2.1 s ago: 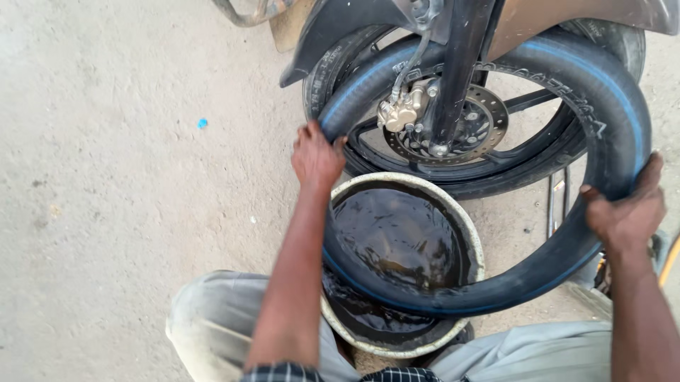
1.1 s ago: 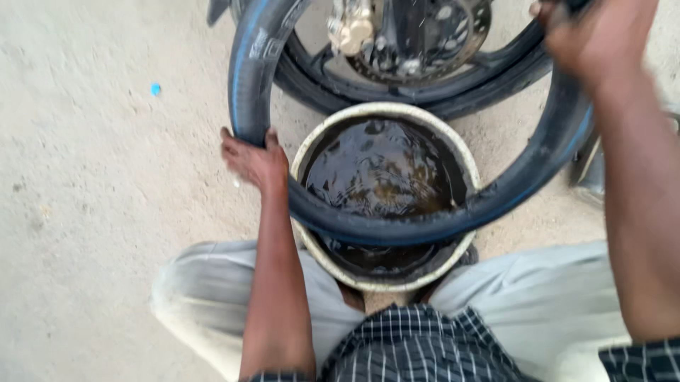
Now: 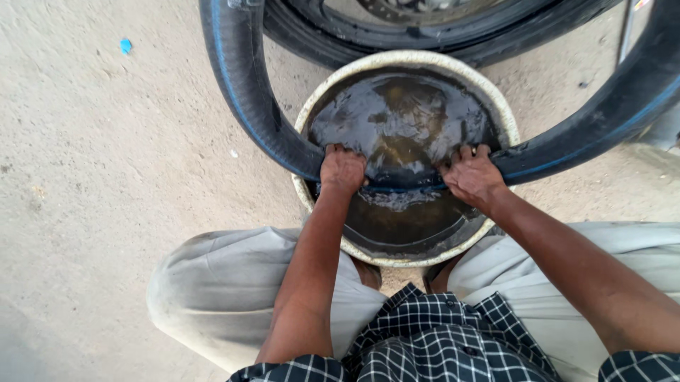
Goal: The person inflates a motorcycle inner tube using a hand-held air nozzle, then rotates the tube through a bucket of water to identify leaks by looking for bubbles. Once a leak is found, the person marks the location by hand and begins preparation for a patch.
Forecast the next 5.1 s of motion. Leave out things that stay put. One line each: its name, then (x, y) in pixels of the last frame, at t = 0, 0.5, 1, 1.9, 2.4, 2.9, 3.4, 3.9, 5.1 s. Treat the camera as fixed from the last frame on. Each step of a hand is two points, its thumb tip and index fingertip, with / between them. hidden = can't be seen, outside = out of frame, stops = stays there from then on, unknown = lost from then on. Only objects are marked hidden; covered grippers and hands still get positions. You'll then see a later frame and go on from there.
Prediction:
black inner tube with blue stripe: (404, 184) (406, 186) (403, 185) (466, 236) (467, 232) (444, 248) (438, 216) (428, 198) (592, 25)
left hand: (365, 181)/(358, 162) (361, 167)/(360, 163) (360, 170)/(360, 162) (320, 16)/outside (282, 63)/(231, 31) (285, 135)/(226, 135) (378, 222)/(377, 183) (378, 193)/(374, 175) unknown
right hand: (447, 175)/(441, 165) (449, 175)/(453, 170) (450, 178)/(450, 172) (665, 129)/outside (675, 38)/outside outside (495, 227)/(482, 192) (481, 185)/(475, 176) (467, 186)/(475, 189)

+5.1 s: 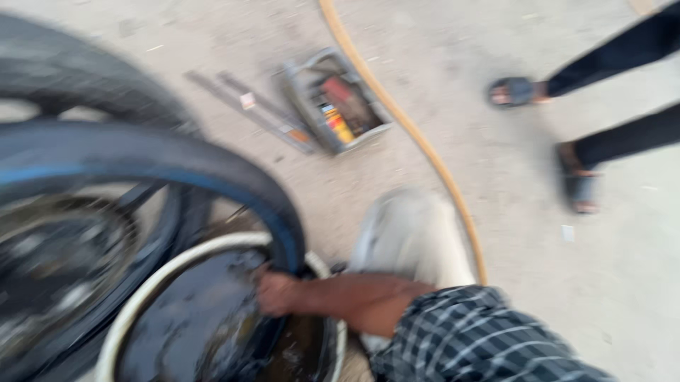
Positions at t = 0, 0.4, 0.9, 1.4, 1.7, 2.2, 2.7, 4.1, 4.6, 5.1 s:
black inner tube with blue stripe: (202, 164) (266, 335) (289, 328) (298, 308) (284, 312) (300, 317) (283, 304) (281, 302) (294, 303) (313, 299)
right hand: (273, 302)/(279, 296) (301, 284)/(295, 279) (285, 191)/(268, 165) (243, 125)/(222, 60) (146, 94)/(89, 28) (232, 205)/(209, 193) (313, 273)/(285, 262) (291, 263)/(288, 252) (319, 246)/(300, 238) (272, 126)/(252, 67)

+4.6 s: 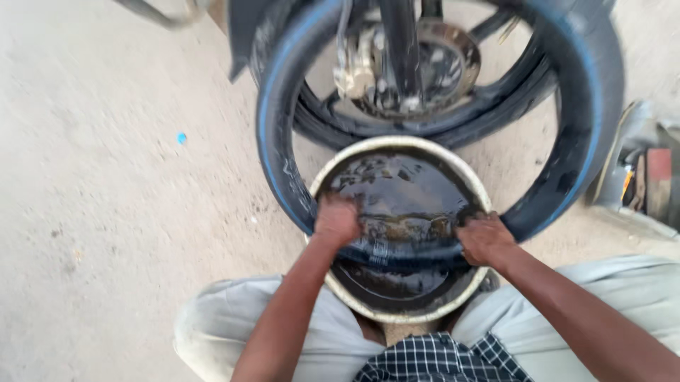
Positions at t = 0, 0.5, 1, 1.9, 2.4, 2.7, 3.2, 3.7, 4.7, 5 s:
black inner tube with blue stripe: (409, 254) (439, 261) (438, 252) (408, 263) (404, 252) (401, 252) (400, 253) (401, 251) (429, 263) (451, 261)
left hand: (359, 227)/(353, 208) (314, 94)/(265, 61) (294, 164)/(258, 164) (356, 264)/(351, 235) (362, 252)/(355, 233) (363, 248)/(356, 231) (360, 235)/(357, 233) (360, 236)/(358, 234) (333, 145)/(300, 126) (330, 99)/(288, 75)
right hand: (469, 244)/(460, 225) (563, 127)/(605, 75) (542, 40)/outside (457, 271)/(454, 243) (447, 251)/(455, 245) (443, 243)/(449, 243) (439, 243)/(444, 245) (443, 245)/(446, 245) (519, 187)/(539, 177) (572, 130)/(609, 92)

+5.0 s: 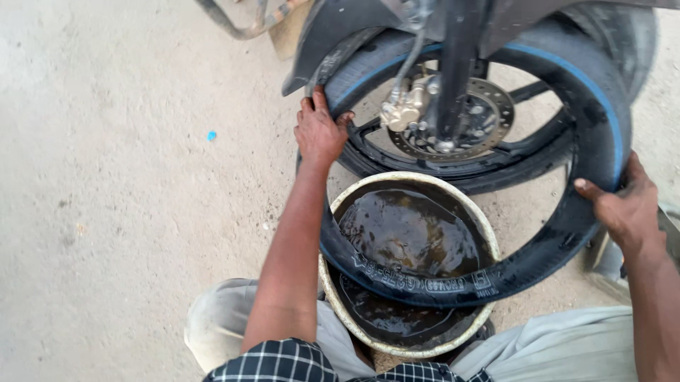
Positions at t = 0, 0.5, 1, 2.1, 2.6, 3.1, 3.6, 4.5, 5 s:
black inner tube with blue stripe: (446, 291) (444, 283) (406, 316) (404, 288) (403, 283) (401, 281) (401, 284) (431, 297) (429, 292)
left hand: (352, 115)/(316, 86) (308, 155)/(273, 139) (287, 211)/(252, 215) (367, 276)/(362, 264) (368, 269)/(365, 260) (364, 266)/(363, 261) (362, 264)/(362, 263) (338, 151)/(304, 123) (312, 172)/(274, 155)
right hand: (575, 181)/(612, 151) (550, 127)/(562, 108) (490, 180)/(508, 158) (442, 290)/(448, 276) (439, 278)/(443, 278) (439, 279)/(443, 281) (441, 285)/(444, 287) (550, 224)/(590, 201) (567, 150)/(615, 113)

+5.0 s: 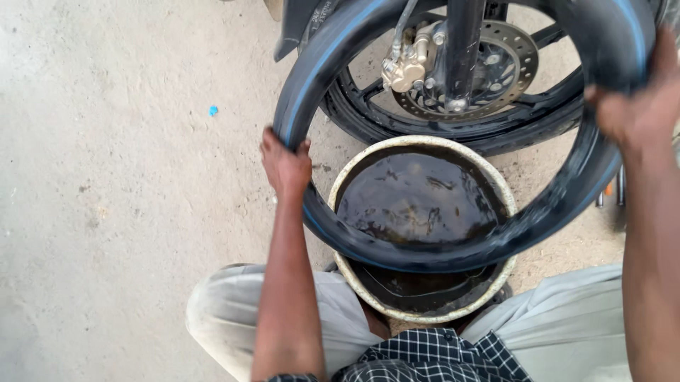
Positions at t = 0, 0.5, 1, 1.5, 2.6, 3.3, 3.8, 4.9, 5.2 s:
black inner tube with blue stripe: (436, 258) (425, 262) (425, 250) (421, 250) (414, 248) (411, 249) (451, 256) (437, 258) (431, 255)
left hand: (309, 141)/(268, 126) (330, 182)/(293, 172) (382, 255)/(377, 227) (382, 249)/(379, 232) (375, 258)/(368, 218) (367, 253)/(362, 216) (400, 256)/(401, 221) (414, 264)/(423, 242) (410, 272)/(414, 238)

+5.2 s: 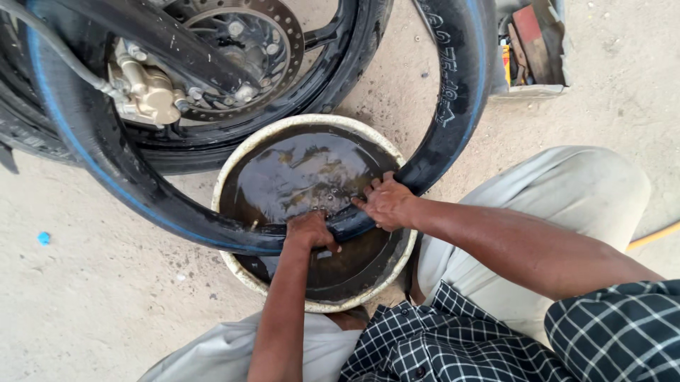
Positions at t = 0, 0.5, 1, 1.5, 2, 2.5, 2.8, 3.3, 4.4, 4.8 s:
black inner tube with blue stripe: (345, 224) (348, 223) (348, 222) (350, 230) (378, 246) (288, 130) (184, 53) outside (261, 33) (313, 95)
left hand: (337, 253)/(325, 217) (337, 247)/(330, 216) (341, 246)/(336, 209) (337, 259)/(332, 217) (349, 280)/(349, 228) (262, 229)/(181, 156) (197, 169)/(10, 139) outside (110, 164)/(37, 72) (203, 183)/(188, 115)
right hand: (380, 226)/(354, 199) (378, 221)/(353, 198) (381, 221)/(357, 198) (392, 229)/(356, 202) (426, 244)/(380, 219) (361, 108)/(306, 27) (289, 16)/outside (364, 17)/outside outside (421, 83)/(374, 77)

